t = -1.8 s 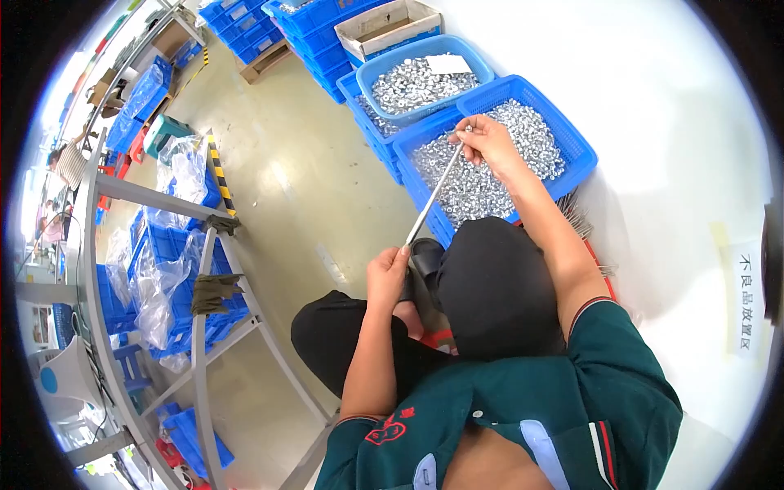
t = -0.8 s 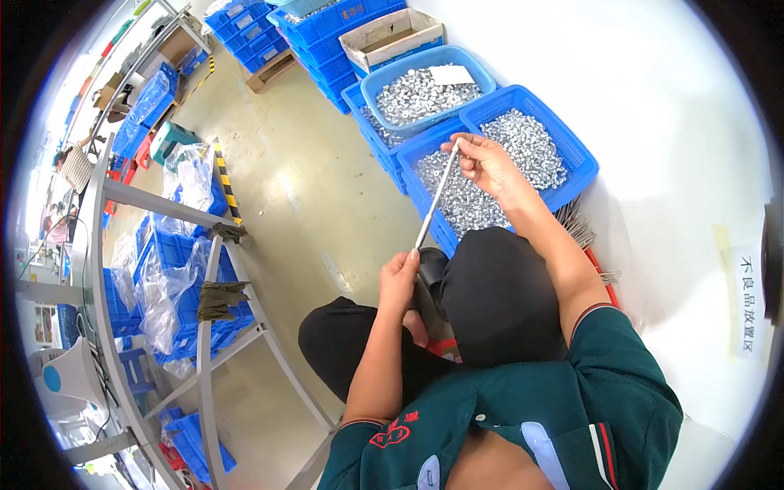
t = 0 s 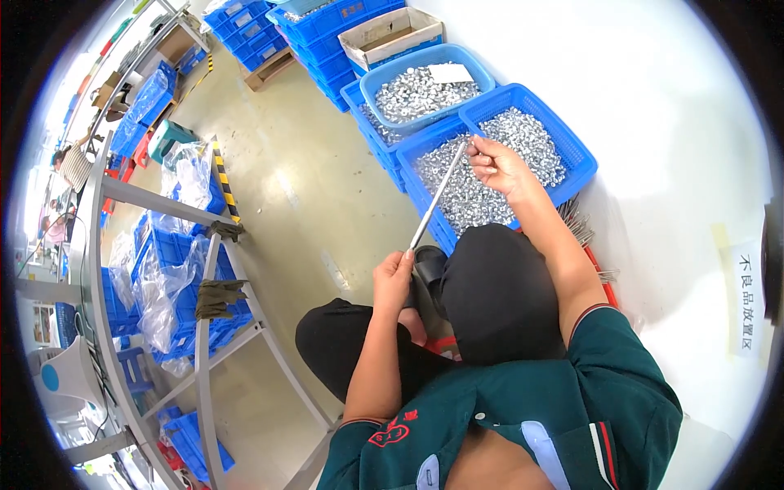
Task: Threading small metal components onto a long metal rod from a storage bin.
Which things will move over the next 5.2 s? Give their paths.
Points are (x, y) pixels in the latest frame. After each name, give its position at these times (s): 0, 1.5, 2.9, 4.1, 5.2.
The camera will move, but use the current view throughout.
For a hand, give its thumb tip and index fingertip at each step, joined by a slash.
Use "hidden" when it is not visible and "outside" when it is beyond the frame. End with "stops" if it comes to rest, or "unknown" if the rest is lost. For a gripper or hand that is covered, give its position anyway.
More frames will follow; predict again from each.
long metal rod: (437, 197) (437, 194) (418, 181) (438, 201) (425, 181)
right hand: (478, 137)/(468, 141) (473, 145)/(466, 152) (442, 172)/(439, 174) (458, 136)/(468, 150) (459, 195)/(457, 187)

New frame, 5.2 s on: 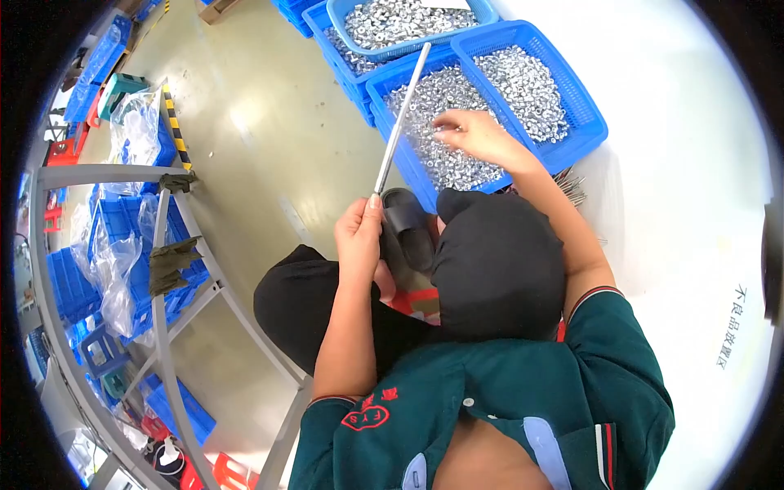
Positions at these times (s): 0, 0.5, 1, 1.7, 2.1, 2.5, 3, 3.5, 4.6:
long metal rod: (399, 122) (402, 127) (411, 144) (422, 164) (420, 173) (416, 170) (410, 168) (415, 173) (417, 163)
right hand: (442, 141)/(439, 130) (442, 175)/(427, 157) (443, 133)/(446, 133) (450, 110)/(438, 111) (455, 109)/(437, 114) (451, 114)/(438, 122) (449, 120)/(438, 127) (453, 107)/(441, 116) (439, 121)/(427, 127)

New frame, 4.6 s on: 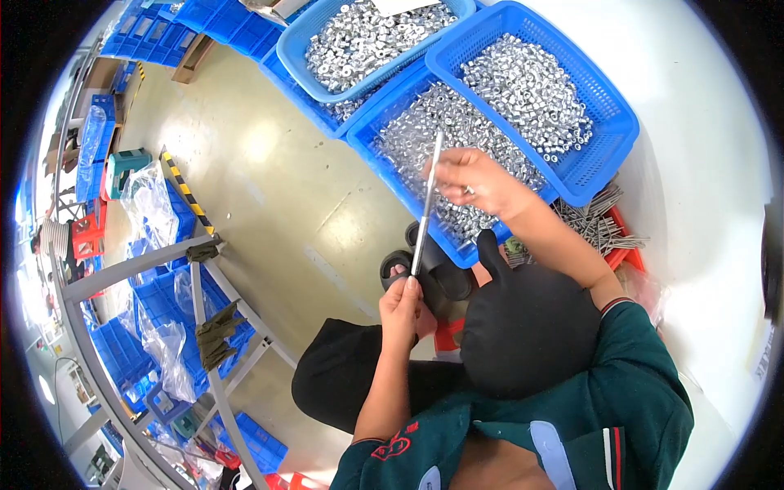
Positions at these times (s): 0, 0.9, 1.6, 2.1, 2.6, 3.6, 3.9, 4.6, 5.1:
long metal rod: (426, 208) (421, 213) (425, 223) (421, 224) (413, 216) (424, 228) (422, 223) (416, 216) (416, 223)
handful of small silver metal rings: (464, 189) (469, 169) (470, 166) (467, 173) (471, 163) (478, 146) (477, 138) (465, 182) (480, 150)
left hand: (410, 278)/(417, 295) (406, 281)/(413, 297) (405, 286)/(408, 301) (399, 285)/(403, 300) (397, 281)/(405, 298) (413, 273)/(414, 280) (411, 270)/(412, 271) (414, 254)/(415, 255) (411, 261)/(412, 261)
right hand: (436, 168)/(425, 176) (454, 142)/(442, 149) (444, 146)/(442, 154) (439, 151)/(430, 160) (424, 193)/(416, 202) (462, 120)/(448, 122) (455, 109)/(448, 115) (435, 162)/(430, 170) (458, 125)/(454, 130)

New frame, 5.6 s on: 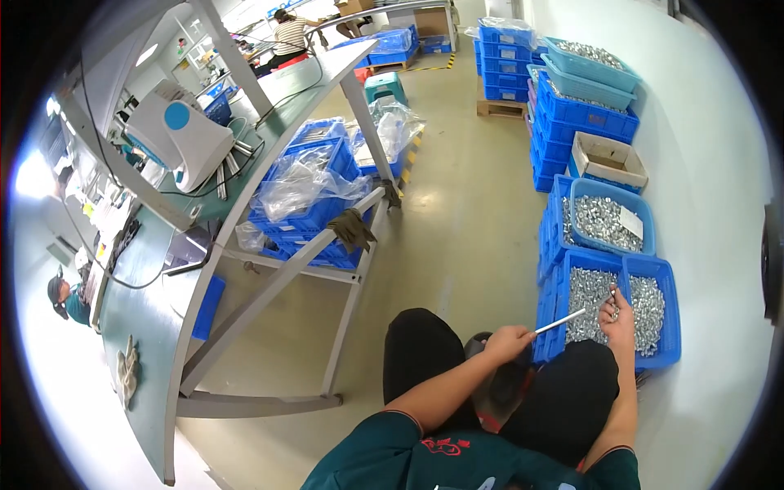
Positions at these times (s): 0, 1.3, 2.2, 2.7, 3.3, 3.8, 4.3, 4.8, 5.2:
long metal rod: (559, 322) (568, 303) (570, 314) (572, 309) (565, 307) (566, 312) (566, 313) (569, 309) (565, 303)
handful of small silver metal rings: (612, 309) (596, 320) (610, 315) (602, 315) (607, 313) (610, 312) (610, 307) (603, 313) (605, 316)
right hand: (618, 289)/(613, 288) (596, 298)/(585, 302) (616, 293)/(609, 288) (602, 291)/(594, 289) (612, 292)/(605, 292) (615, 289)/(609, 289) (612, 287)/(608, 291) (601, 289)/(598, 297) (608, 295)/(599, 294)

